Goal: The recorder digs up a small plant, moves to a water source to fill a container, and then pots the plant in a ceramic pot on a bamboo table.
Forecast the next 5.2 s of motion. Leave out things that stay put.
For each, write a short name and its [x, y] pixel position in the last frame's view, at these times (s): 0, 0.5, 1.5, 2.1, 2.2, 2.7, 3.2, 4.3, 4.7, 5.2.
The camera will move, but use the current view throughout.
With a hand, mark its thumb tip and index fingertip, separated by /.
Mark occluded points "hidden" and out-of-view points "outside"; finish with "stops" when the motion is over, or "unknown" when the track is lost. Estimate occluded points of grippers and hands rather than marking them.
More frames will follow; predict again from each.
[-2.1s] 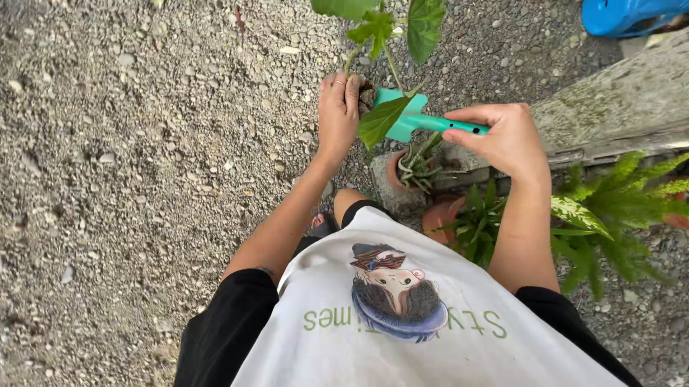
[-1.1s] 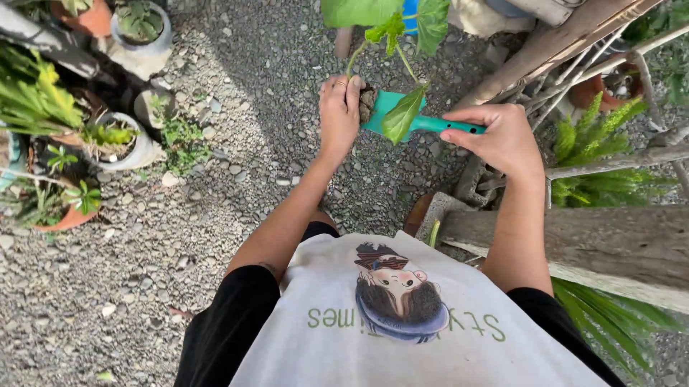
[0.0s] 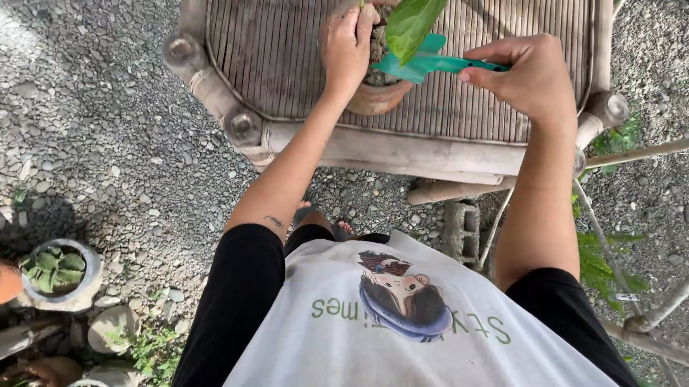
teal garden trowel: [433, 63] [425, 33] outside [422, 9] [427, 22] [411, 10] [435, 26] [425, 15] [422, 15] [427, 10]
broad-leaved green seedling: [393, 22] outside outside outside outside outside outside outside outside outside
left hand: [370, 9]/[371, 16] [371, 20]/[371, 9] [371, 15]/[361, 14] [363, 18]/[361, 15] stops
right hand: [462, 75]/[471, 57] [453, 44]/[459, 27] outside outside outside outside outside outside outside/[467, 7] outside/[477, 16]

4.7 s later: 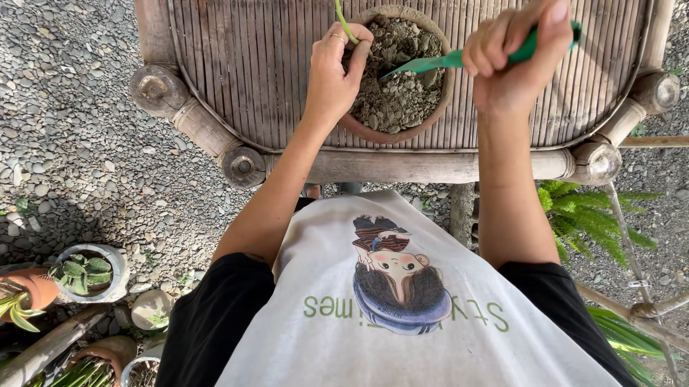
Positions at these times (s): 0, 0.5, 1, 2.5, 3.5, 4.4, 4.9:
teal garden trowel: [454, 59] [466, 83] [451, 50] [453, 48] [482, 62] [453, 38] [425, 69]
broad-leaved green seedling: [342, 19] [345, 20] [343, 15] [319, 10] [326, 15] stops
left hand: [369, 45]/[367, 43] [371, 46]/[369, 43] [365, 42]/[364, 38] [353, 26]/[350, 18] [354, 27]/[349, 12] stops
right hand: [567, 17]/[513, 50] [578, 74]/[532, 93] outside/[512, 41] outside/[519, 41] [638, 37]/[570, 57] outside/[510, 18] [478, 43]/[466, 73]

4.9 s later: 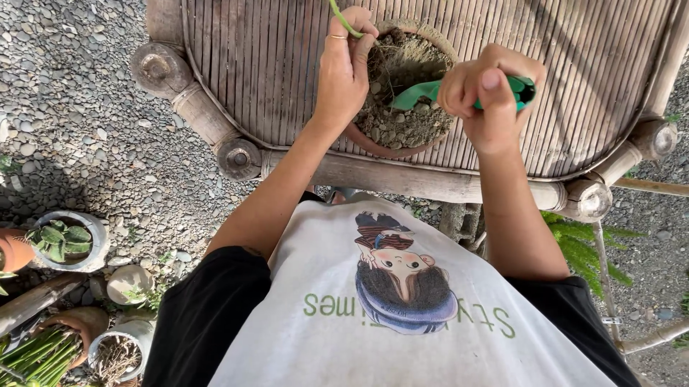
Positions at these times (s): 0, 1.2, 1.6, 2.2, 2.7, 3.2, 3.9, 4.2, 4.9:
teal garden trowel: [436, 91] hidden [476, 100] [485, 129] [503, 147] [603, 117] [468, 120] [457, 124] [447, 161]
broad-leaved green seedling: [340, 17] [353, 29] [364, 32] [383, 59] [385, 87] [415, 59] [417, 66] [424, 58] [442, 51]
left hand: [370, 35]/[368, 19] [373, 32]/[371, 28] [381, 39]/[379, 31] [401, 68]/[403, 57] [404, 62]/[403, 58] [404, 71]/[404, 51] [398, 75]/[404, 48] [399, 75]/[394, 62] [405, 72]/[409, 48]

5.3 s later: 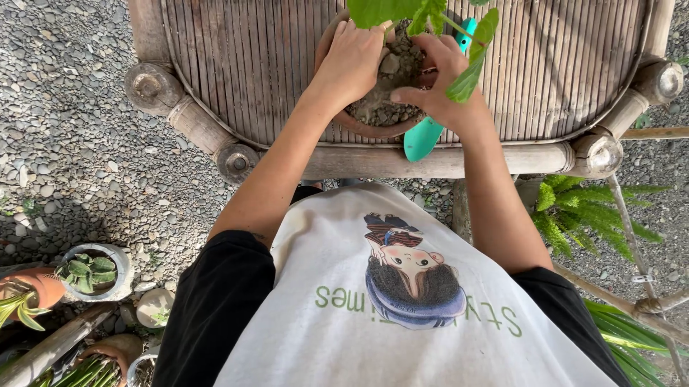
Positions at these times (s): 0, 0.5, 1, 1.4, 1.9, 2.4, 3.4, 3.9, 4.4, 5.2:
broad-leaved green seedling: [422, 15] [419, 20] [414, 30] [411, 15] stops
left hand: [374, 53]/[387, 23] [379, 49]/[380, 34] [374, 59]/[370, 39] [362, 94]/[348, 32] [382, 65]/[373, 33] [380, 75]/[374, 46] [374, 88]/[360, 21] [371, 83]/[377, 39] [374, 64]/[368, 50] [382, 103]/[361, 49]
right hand: [393, 97]/[412, 36] [392, 88]/[412, 35] [364, 85]/[377, 36] [377, 79]/[372, 34] [400, 85]/[400, 45] [392, 111]/[410, 75] [385, 109]/[398, 20] [394, 93]/[387, 37] [405, 75]/[399, 46] [395, 92]/[416, 45]

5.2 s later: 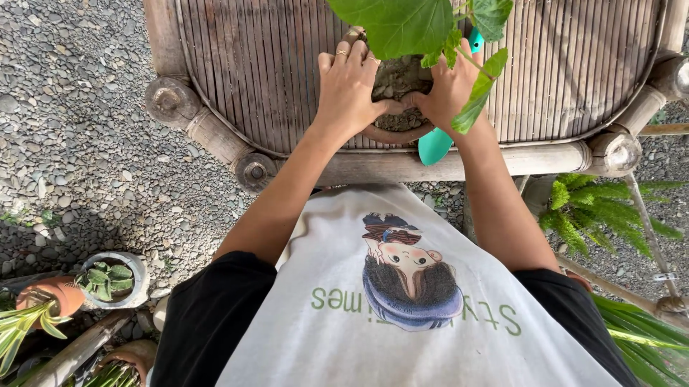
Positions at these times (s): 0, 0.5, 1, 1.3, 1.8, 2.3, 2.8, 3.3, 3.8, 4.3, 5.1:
small grey-brown stone: hidden hidden [437, 66] [430, 71] hidden hidden hidden hidden [588, 202] [664, 225] hidden
left hand: [398, 110]/[377, 58] [395, 80]/[382, 56] [393, 75]/[375, 61] [392, 68]/[375, 54] [413, 102]/[408, 54] [403, 91]/[403, 74] [405, 83]/[395, 55] [450, 113]/[454, 82] [565, 189]/[561, 184] [607, 193]/[602, 193] [401, 132]/[395, 115]
right hand: [410, 98]/[431, 51] [429, 67]/[429, 46] [432, 67]/[437, 48] [420, 87]/[432, 60] [417, 65]/[410, 64] [413, 67]/[407, 81] [441, 57]/[420, 60] [483, 86]/[472, 83] [567, 198]/[577, 187] [655, 214]/[652, 205] [439, 134]/[437, 109]

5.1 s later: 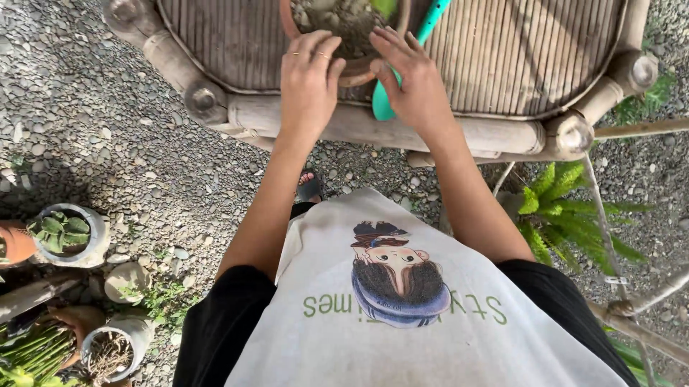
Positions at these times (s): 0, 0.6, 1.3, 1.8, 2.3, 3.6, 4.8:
left hand: [341, 59]/[335, 38] [340, 19]/outside [352, 20]/outside [347, 16]/outside [347, 20]/outside [357, 48]/outside [301, 41]/[297, 36]
right hand: [375, 61]/[376, 35] [356, 25]/outside [349, 1]/outside [369, 14]/outside outside [366, 25]/outside [340, 56]/[336, 48]

